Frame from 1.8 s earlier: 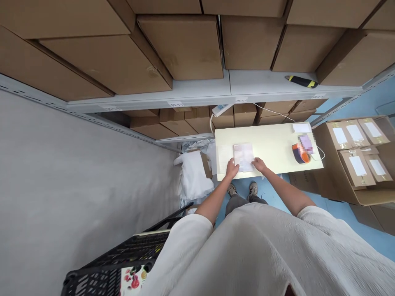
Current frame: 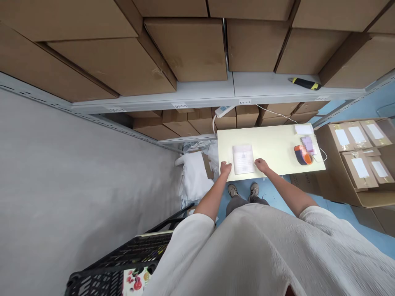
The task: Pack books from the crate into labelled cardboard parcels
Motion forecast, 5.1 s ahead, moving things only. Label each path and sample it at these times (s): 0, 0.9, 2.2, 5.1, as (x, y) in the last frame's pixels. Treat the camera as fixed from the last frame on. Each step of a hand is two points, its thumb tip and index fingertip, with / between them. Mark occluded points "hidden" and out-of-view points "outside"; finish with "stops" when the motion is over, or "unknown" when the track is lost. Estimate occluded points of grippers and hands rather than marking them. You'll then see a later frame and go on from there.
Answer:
book wrapped in white foam sheet: (243, 159) (233, 148) (226, 142) (226, 142)
left hand: (231, 164)/(227, 161) (232, 157)/(227, 151) (235, 172)/(231, 164) outside
right hand: (255, 163)/(255, 162) (238, 154)/(239, 152) (243, 163)/(240, 162) outside

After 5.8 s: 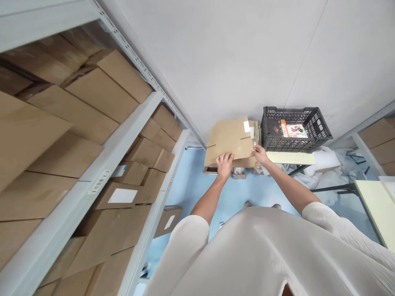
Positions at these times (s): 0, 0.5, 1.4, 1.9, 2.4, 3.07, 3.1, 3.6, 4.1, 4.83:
brown cardboard box with white labels: (230, 141) (266, 118) outside outside (391, 205) (382, 207) (382, 207) (381, 208) outside outside
left hand: (230, 162)/(235, 153) (260, 149)/(267, 143) (373, 207)/(384, 209) outside (385, 200)/(390, 202) (373, 181)/(374, 179) (374, 181)/(374, 178) (372, 181)/(374, 181) outside outside
right hand: (250, 150)/(252, 148) (289, 144)/(290, 141) outside outside outside (393, 239)/(393, 243) (393, 240)/(393, 244) outside outside outside

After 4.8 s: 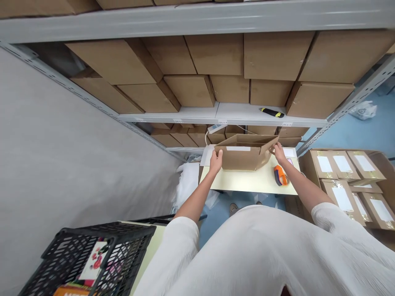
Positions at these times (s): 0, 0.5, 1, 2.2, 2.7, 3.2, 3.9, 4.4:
brown cardboard box with white labels: (244, 154) (251, 155) (251, 157) (249, 155) (245, 160) (250, 160) (248, 166) (246, 165)
left hand: (221, 149)/(221, 152) (232, 156)/(235, 152) (234, 152)/(233, 148) (234, 149)/(235, 146) (230, 155)/(230, 150) (236, 155)/(235, 149) (239, 164)/(239, 156) (248, 171)/(249, 162)

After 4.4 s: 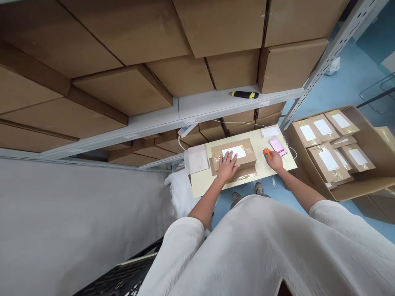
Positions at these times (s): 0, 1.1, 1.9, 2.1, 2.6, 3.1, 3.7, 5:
orange and blue tape dispenser: (269, 155) (243, 140) (243, 147) (245, 147) (243, 149) (234, 152) (221, 156) (218, 157)
left hand: (238, 165)/(237, 155) (232, 160)/(236, 155) (226, 158)/(229, 153) (229, 147)/(228, 144) (235, 148)/(227, 145) unknown
right hand: (266, 154)/(267, 153) (254, 138)/(252, 139) (250, 153)/(251, 145) (250, 154)/(252, 146) (247, 154)/(248, 146) (245, 154)/(245, 147) (236, 155)/(235, 147) (234, 156)/(235, 149)

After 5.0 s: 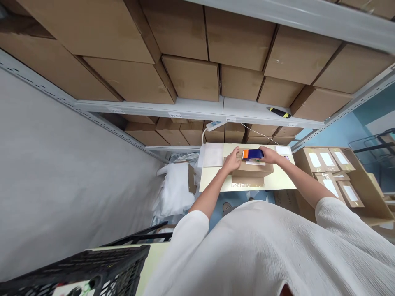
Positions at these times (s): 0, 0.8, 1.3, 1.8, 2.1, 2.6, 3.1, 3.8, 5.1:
orange and blue tape dispenser: (253, 154) (269, 157) (286, 162) (278, 163) (277, 161) (279, 162) (277, 166) (277, 169) (280, 172)
left hand: (240, 162)/(239, 149) (241, 167)/(242, 154) (241, 167)/(242, 154) (241, 168)/(242, 154) (241, 167)/(242, 154) (240, 167)/(241, 154) (240, 166)/(242, 156) (241, 164)/(240, 153) (237, 164)/(229, 155)
right hand: (256, 160)/(258, 154) (275, 163)/(274, 157) (293, 168)/(291, 162) (287, 167)/(283, 162) (286, 164)/(281, 159) (278, 170)/(280, 162) (280, 170)/(280, 169) (276, 163)/(274, 163) (269, 162)/(268, 164)

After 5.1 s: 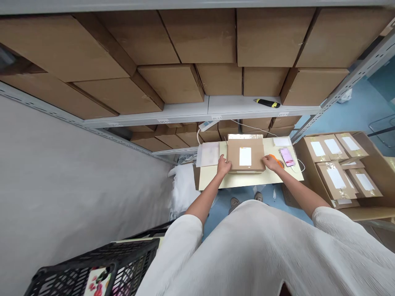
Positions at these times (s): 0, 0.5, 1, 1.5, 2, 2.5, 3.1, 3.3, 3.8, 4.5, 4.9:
left hand: (230, 161)/(223, 153) (228, 149)/(220, 145) (216, 151)/(221, 153) (231, 156)/(233, 153) (233, 172)/(230, 157) (233, 169)/(229, 155) (203, 158)/(196, 154) (204, 160)/(195, 157) (205, 160)/(202, 157) stops
right hand: (263, 156)/(263, 158) (262, 148)/(266, 141) unknown

